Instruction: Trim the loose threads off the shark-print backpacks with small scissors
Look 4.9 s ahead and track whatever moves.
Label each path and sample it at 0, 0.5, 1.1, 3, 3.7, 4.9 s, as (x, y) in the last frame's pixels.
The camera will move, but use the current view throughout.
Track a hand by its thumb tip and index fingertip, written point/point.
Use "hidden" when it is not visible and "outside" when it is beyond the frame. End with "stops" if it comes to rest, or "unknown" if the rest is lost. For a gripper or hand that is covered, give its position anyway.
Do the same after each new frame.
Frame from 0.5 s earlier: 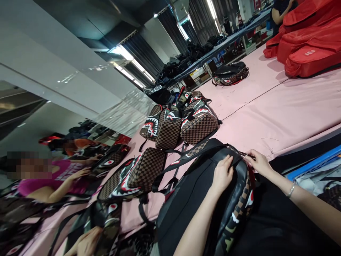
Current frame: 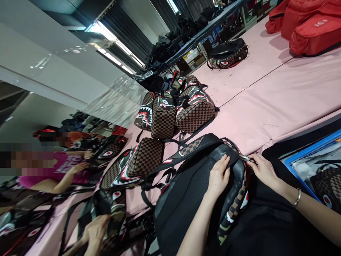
small scissors: (247, 159) (245, 157) (246, 159) (237, 153) (240, 157) (261, 150)
right hand: (250, 161)/(247, 160) (246, 160)/(244, 159) (249, 162)/(247, 161) (238, 156)/(237, 155) (238, 160)/(236, 156) (255, 152)/(256, 152)

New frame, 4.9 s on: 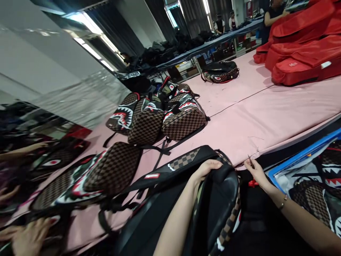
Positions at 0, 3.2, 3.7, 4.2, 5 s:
checkered shark-print backpack: (186, 210) (163, 168) (137, 168) (110, 166) (118, 156)
small scissors: (250, 161) (228, 153) (200, 137) (160, 140) (141, 141)
left hand: (221, 166)/(223, 167) (85, 248)/(106, 217) (38, 189)/(25, 160) (101, 143)/(98, 151) (91, 130)/(105, 145)
right hand: (245, 163)/(246, 163) (206, 147)/(211, 143) (178, 141)/(190, 134) (153, 155)/(151, 124) (155, 144)/(157, 141)

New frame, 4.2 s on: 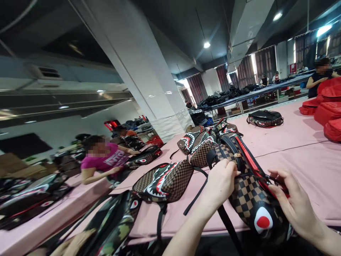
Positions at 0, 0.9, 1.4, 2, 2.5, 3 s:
checkered shark-print backpack: (246, 183) (246, 180) (260, 182) (252, 164) (249, 164) (246, 167)
small scissors: (273, 181) (254, 176) (258, 195) (291, 146) (256, 154) (271, 142)
left hand: (236, 171)/(234, 174) (241, 167)/(240, 173) (219, 152)/(220, 156) (252, 190)/(250, 193) (251, 185)/(251, 186) (243, 188)/(247, 181)
right hand: (270, 186)/(268, 173) (263, 180)/(259, 178) (256, 202)/(256, 177) (283, 148)/(281, 145) (258, 155)/(252, 154) (267, 142)/(267, 144)

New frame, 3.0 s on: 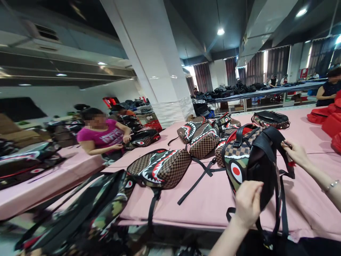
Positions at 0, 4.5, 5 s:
left hand: (257, 191)/(263, 184) (270, 241)/(266, 227) outside

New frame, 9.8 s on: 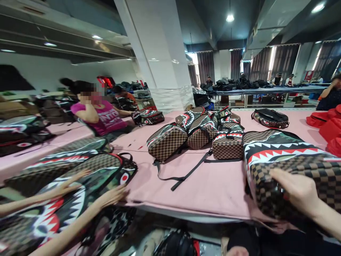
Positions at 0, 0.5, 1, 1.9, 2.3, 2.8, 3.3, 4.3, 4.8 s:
checkered shark-print backpack: (288, 167) (266, 231) (255, 230) (249, 216) (248, 216) (251, 217) (248, 219) (252, 220) (251, 219)
right hand: (283, 184)/(269, 176) outside/(295, 238) outside/(300, 248) unknown

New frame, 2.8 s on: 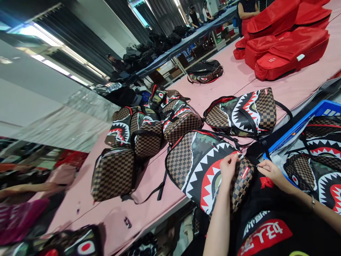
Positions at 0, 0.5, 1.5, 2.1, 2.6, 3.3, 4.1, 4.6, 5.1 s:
small scissors: (258, 166) (254, 178) (255, 168) (252, 163) (246, 168) (245, 166) (248, 161) (246, 165) (244, 168)
left hand: (236, 156)/(239, 159) (239, 178)/(240, 182) (245, 191)/(247, 192) (251, 198)/(254, 192) (252, 196)/(256, 192) (250, 198)/(255, 195) (249, 198)/(254, 197) stops
right hand: (258, 169)/(258, 169) (259, 179)/(256, 187) (260, 172)/(256, 168) (255, 162)/(252, 161) (251, 165)/(248, 166) (249, 165)/(247, 165) (252, 159)/(251, 160) (249, 164)/(248, 164) (246, 167)/(246, 167)

